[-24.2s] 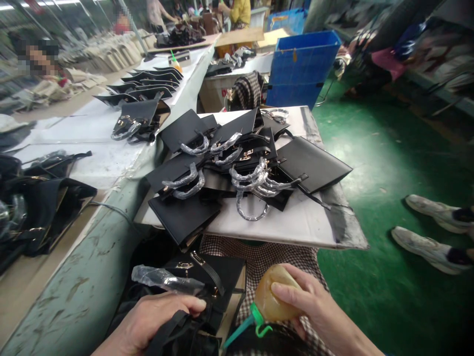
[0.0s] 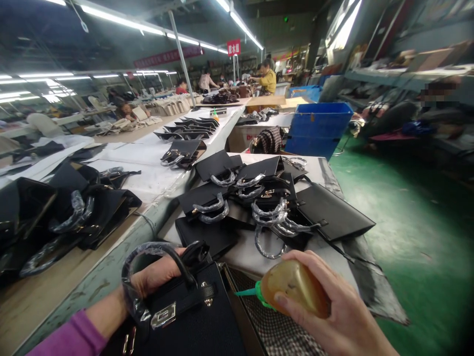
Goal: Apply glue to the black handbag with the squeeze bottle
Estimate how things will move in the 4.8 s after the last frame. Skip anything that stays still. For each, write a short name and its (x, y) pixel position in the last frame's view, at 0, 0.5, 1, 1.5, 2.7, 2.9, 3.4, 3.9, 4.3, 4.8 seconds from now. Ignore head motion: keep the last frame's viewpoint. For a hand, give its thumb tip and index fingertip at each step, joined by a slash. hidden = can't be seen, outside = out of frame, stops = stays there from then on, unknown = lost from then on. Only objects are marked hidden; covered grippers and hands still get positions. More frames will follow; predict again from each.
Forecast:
amber glue squeeze bottle with green nozzle: (293, 289) (308, 310) (320, 334) (325, 299) (264, 277) (266, 279) (270, 283) (275, 286) (272, 294) (273, 295)
black handbag with plastic-wrapped handles: (185, 318) (185, 330) (183, 329) (180, 327) (190, 313) (190, 313) (191, 314) (193, 321) (193, 323) (192, 328)
right hand: (280, 285)/(282, 261) (293, 310)/(288, 286) (308, 343)/(299, 319) (322, 290)/(314, 274) (259, 276)/(262, 265) (260, 279)/(263, 269) (265, 283)/(267, 272) (269, 286)/(273, 275) (266, 295)/(268, 280) (268, 293)/(272, 279)

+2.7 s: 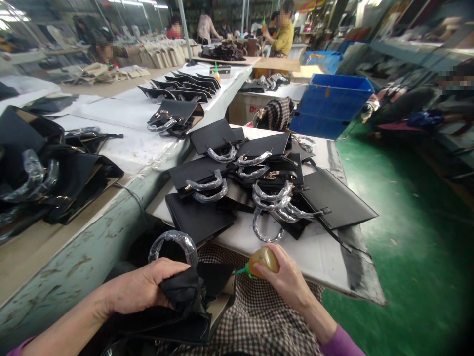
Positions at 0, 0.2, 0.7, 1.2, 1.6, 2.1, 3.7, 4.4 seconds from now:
amber glue squeeze bottle with green nozzle: (263, 263) (264, 266) (269, 269) (273, 273) (270, 280) (270, 281) (274, 307) (274, 306)
black handbag with plastic-wrapped handles: (181, 307) (181, 306) (183, 307) (185, 315) (185, 317) (183, 322) (189, 314) (186, 319)
left hand: (188, 309)/(183, 301) (188, 310)/(183, 302) (190, 316)/(179, 309) (187, 330)/(180, 323) (187, 334)/(178, 325) (186, 335)/(177, 327) outside outside
right hand: (258, 263)/(261, 250) (259, 266)/(261, 254) (264, 270)/(266, 257) (268, 272)/(271, 261) (264, 281)/(266, 266) (265, 279)/(270, 265) (268, 305)/(271, 286) (271, 300)/(271, 293)

